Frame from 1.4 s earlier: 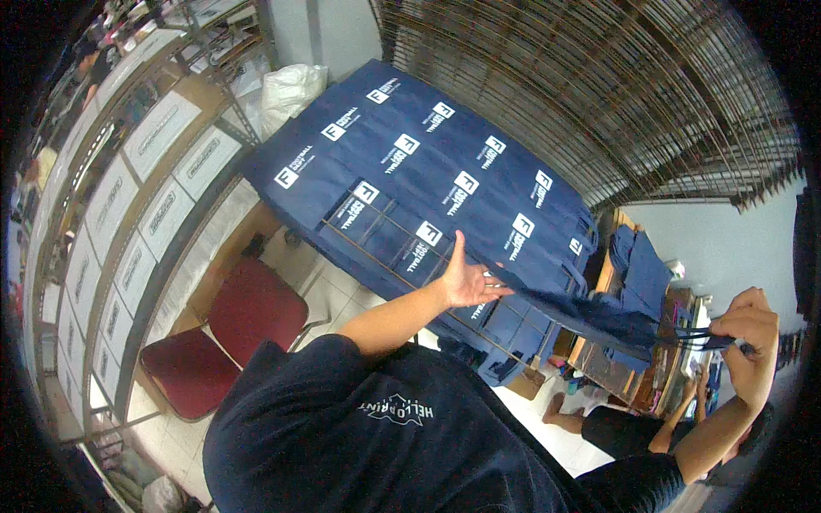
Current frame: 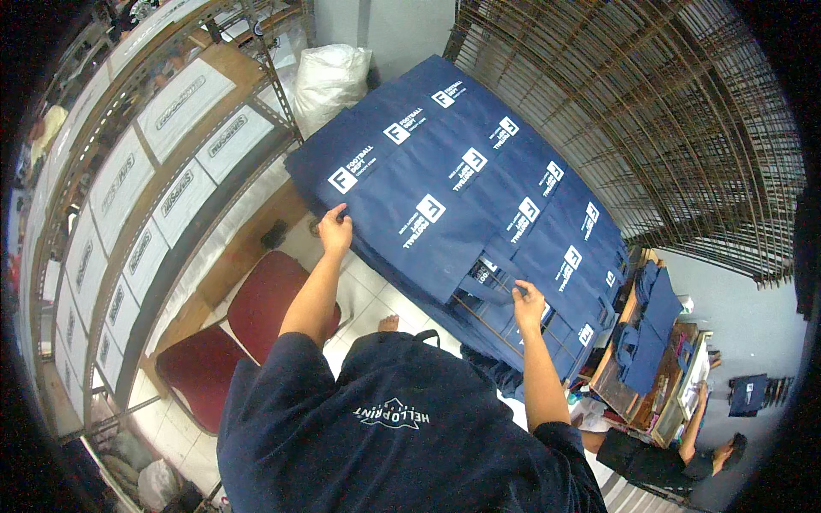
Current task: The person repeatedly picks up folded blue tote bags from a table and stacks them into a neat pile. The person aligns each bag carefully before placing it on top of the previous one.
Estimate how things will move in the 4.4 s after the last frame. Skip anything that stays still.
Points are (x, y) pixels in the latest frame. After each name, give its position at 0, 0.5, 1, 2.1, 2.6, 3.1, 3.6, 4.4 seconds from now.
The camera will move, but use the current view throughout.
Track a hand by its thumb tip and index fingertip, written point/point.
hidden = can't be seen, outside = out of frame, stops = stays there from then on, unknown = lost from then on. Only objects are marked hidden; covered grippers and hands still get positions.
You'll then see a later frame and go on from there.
blue tote bag with white logo: (421, 235) (423, 233) (424, 234) (437, 237) stops
left hand: (347, 218)/(343, 205) (346, 216)/(342, 207) (346, 216)/(341, 208) (362, 317)/(356, 308) (370, 312)/(363, 301) (361, 346)/(352, 334) (347, 386)/(338, 378) (353, 382)/(341, 371)
right hand: (515, 290)/(517, 283) (510, 295)/(514, 286) (508, 295)/(512, 287) (530, 408)/(538, 407) (537, 376)/(541, 374) (553, 330)/(554, 329) (549, 303)/(548, 304) (552, 299)/(550, 298)

